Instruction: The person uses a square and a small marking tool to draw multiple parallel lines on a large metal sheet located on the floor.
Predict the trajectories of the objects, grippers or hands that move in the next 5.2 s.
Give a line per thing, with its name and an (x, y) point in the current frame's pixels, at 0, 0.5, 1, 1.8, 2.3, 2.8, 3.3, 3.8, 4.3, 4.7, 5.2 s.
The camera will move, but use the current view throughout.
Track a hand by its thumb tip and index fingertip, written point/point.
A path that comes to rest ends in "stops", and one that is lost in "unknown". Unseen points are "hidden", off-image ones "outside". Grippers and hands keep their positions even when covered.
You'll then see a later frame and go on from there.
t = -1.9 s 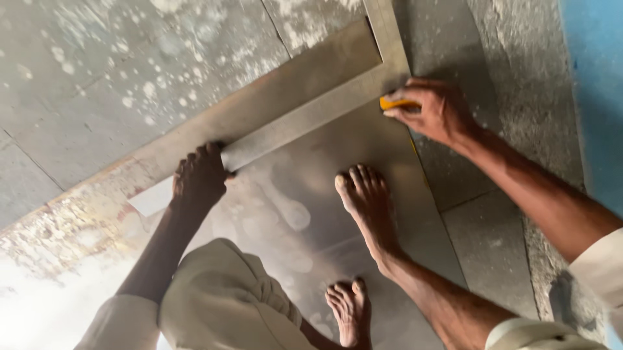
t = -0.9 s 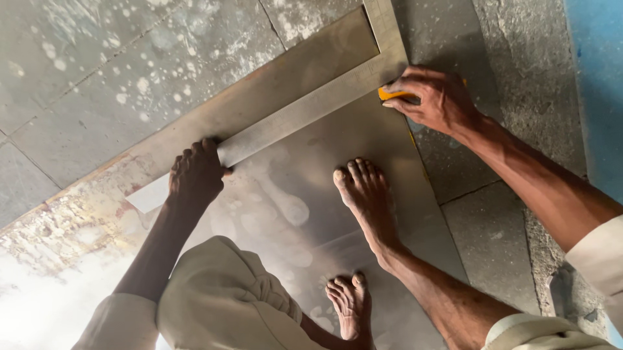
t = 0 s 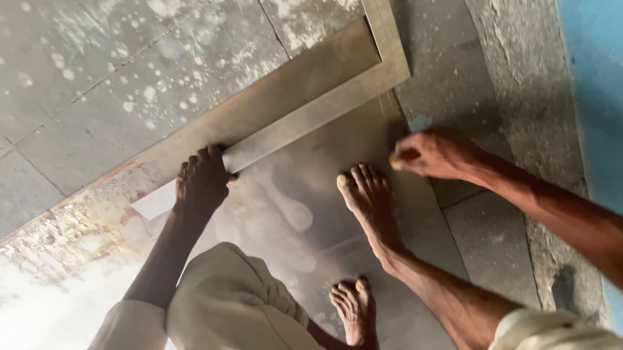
steel L-shaped carpenter's square: (311, 116) (312, 114) (315, 113) (315, 113) (316, 112) (316, 117) (286, 128) (285, 131) (285, 130) (291, 133) (291, 126)
small yellow marking tool: (401, 157) (394, 99) (388, 106) (394, 151) (382, 105) (407, 108) (366, 56) (360, 66) (364, 64) (371, 68) (381, 58)
left hand: (233, 177)/(214, 154) (234, 177)/(214, 156) (236, 175)/(217, 155) (236, 176)/(216, 153) (238, 174)/(219, 156) (242, 177)/(224, 152) (212, 186)/(190, 162) (211, 186)/(194, 163) (213, 183)/(195, 162) (198, 192)/(189, 160) (162, 196)/(157, 176)
right hand: (351, 186)/(348, 180) (355, 186)/(349, 179) (352, 186)/(348, 178) (356, 186)/(347, 177) (355, 185)/(349, 175) (356, 184)/(351, 178) (359, 184)/(355, 174) (363, 187)/(356, 175) (362, 183)/(356, 169) (381, 89)/(385, 73) (390, 77)/(396, 58)

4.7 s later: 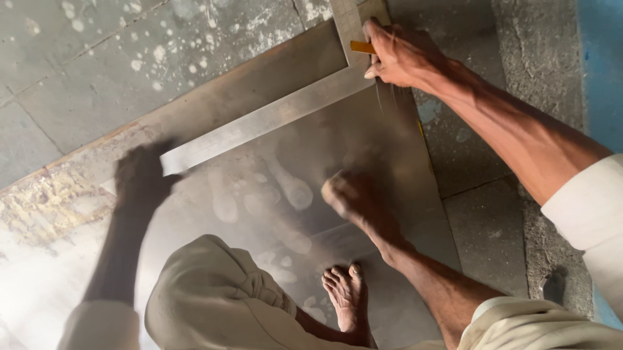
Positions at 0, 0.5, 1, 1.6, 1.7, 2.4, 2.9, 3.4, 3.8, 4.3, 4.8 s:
steel L-shaped carpenter's square: (280, 114) (280, 107) (332, 104) (409, 41) (422, 44) (452, 14) (450, 5) (436, 23) (446, 10) (437, 17) (431, 17)
small yellow marking tool: (363, 47) (373, 37) (426, 22) outside (470, 27) (345, 95) (350, 139) (347, 100) (348, 103) (336, 102) (336, 99)
left hand: (181, 177)/(170, 143) (140, 181)/(133, 160) (194, 195)/(177, 175) (247, 153)/(243, 135) (255, 136)/(253, 120) (275, 121)/(269, 92) (272, 107)/(272, 87) (271, 114)/(267, 103) (267, 106)/(265, 101) (265, 105)/(265, 100) (267, 99)/(266, 97)
right hand: (373, 69)/(377, 52) (382, 58)/(388, 38) (436, 36)/(437, 17) (501, 9)/outside (460, 41)/(467, 21) (339, 103)/(339, 89) (340, 138)/(345, 122) (342, 108)/(351, 100) (342, 114)/(344, 102) (328, 109)/(336, 96) (333, 110)/(333, 95)

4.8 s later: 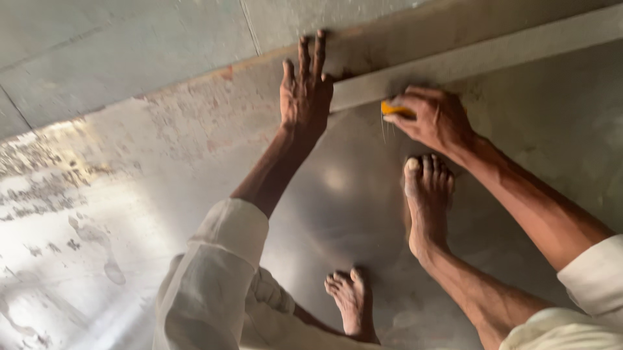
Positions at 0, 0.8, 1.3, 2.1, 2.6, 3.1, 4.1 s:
steel L-shaped carpenter's square: (514, 49) (517, 49) (510, 53) (513, 52) (514, 50) (512, 50) (358, 88)
small yellow marking tool: (395, 109) (399, 116) (390, 111) (392, 110) (392, 148) (393, 108) hidden
left hand: (319, 93)/(319, 91) (321, 96)/(321, 93) (318, 99)/(318, 97) (321, 98)/(321, 95) (322, 94)/(321, 93) (322, 96)/(323, 95) (195, 138)/(178, 117)
right hand: (389, 119)/(393, 104) (392, 127)/(396, 115) (383, 121)/(389, 104) (386, 120)/(392, 104) (389, 159)/(398, 152) (388, 117)/(392, 100) (465, 67)/(481, 41)

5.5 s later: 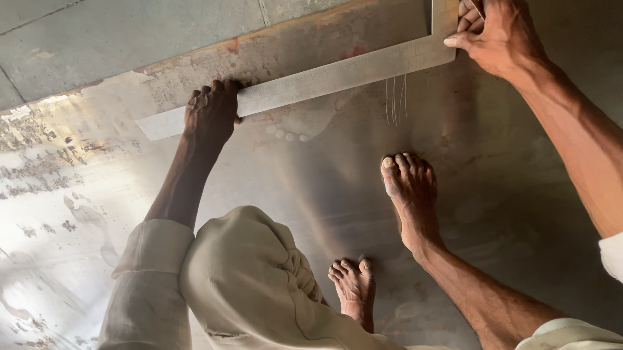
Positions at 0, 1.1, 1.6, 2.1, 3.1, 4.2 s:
small yellow marking tool: hidden (401, 91) (397, 116) (397, 93) (388, 134) (379, 97)
right hand: (450, 36)/(471, 20) (391, 102)/(398, 83) (392, 125)/(393, 109) (395, 106)/(410, 105) (382, 137)/(384, 125) (373, 108)/(376, 91)

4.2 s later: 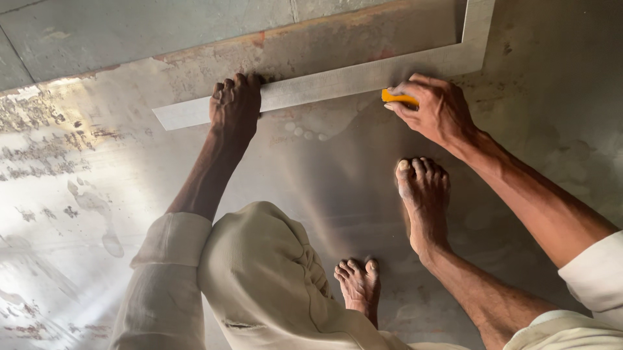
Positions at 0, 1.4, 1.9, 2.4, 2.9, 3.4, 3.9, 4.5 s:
small yellow marking tool: (398, 97) (397, 95) (404, 92) (395, 126) (398, 98) (402, 97) (426, 104) (405, 87)
left hand: (255, 112)/(250, 84) (256, 111)/(250, 82) (260, 109)/(255, 82) (253, 106)/(254, 80) (252, 106)/(256, 82) (255, 108)/(255, 79) (259, 101)/(254, 82) (260, 102)/(256, 72)
right hand: (391, 108)/(395, 91) (390, 102)/(399, 91) (395, 103)/(399, 88) (390, 135)/(391, 121) (393, 112)/(401, 103) (394, 105)/(398, 89) (422, 116)/(436, 105) (394, 96)/(402, 82)

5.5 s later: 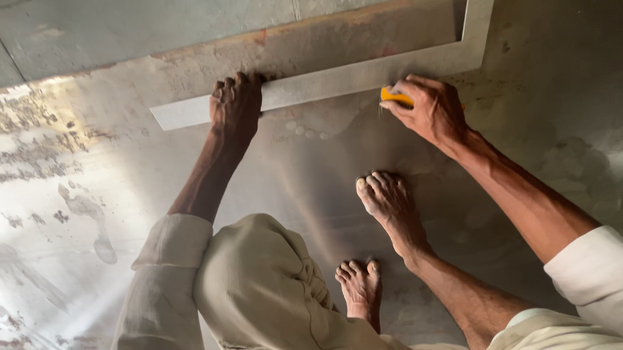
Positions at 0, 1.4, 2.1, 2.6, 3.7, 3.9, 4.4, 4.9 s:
steel L-shaped carpenter's square: (366, 75) (274, 94) (271, 95) (272, 95) (274, 94) (274, 94) (298, 106) (300, 115)
small yellow marking tool: (396, 96) (386, 38) (436, 78) (434, 81) (388, 54) (385, 49) (411, 62) (436, 69)
left hand: (258, 113)/(252, 83) (247, 119)/(247, 83) (246, 117)/(248, 83) (247, 118)/(249, 84) (246, 117)/(247, 83) (247, 118)/(246, 84) (204, 145)/(175, 103) (131, 150)/(128, 133)
right hand: (385, 105)/(397, 94) (377, 191)/(367, 179) (421, 81)/(430, 76) (421, 83)/(438, 76) (374, 196)/(364, 181) (376, 196)/(364, 179) (400, 93)/(418, 54) (424, 92)/(449, 46)

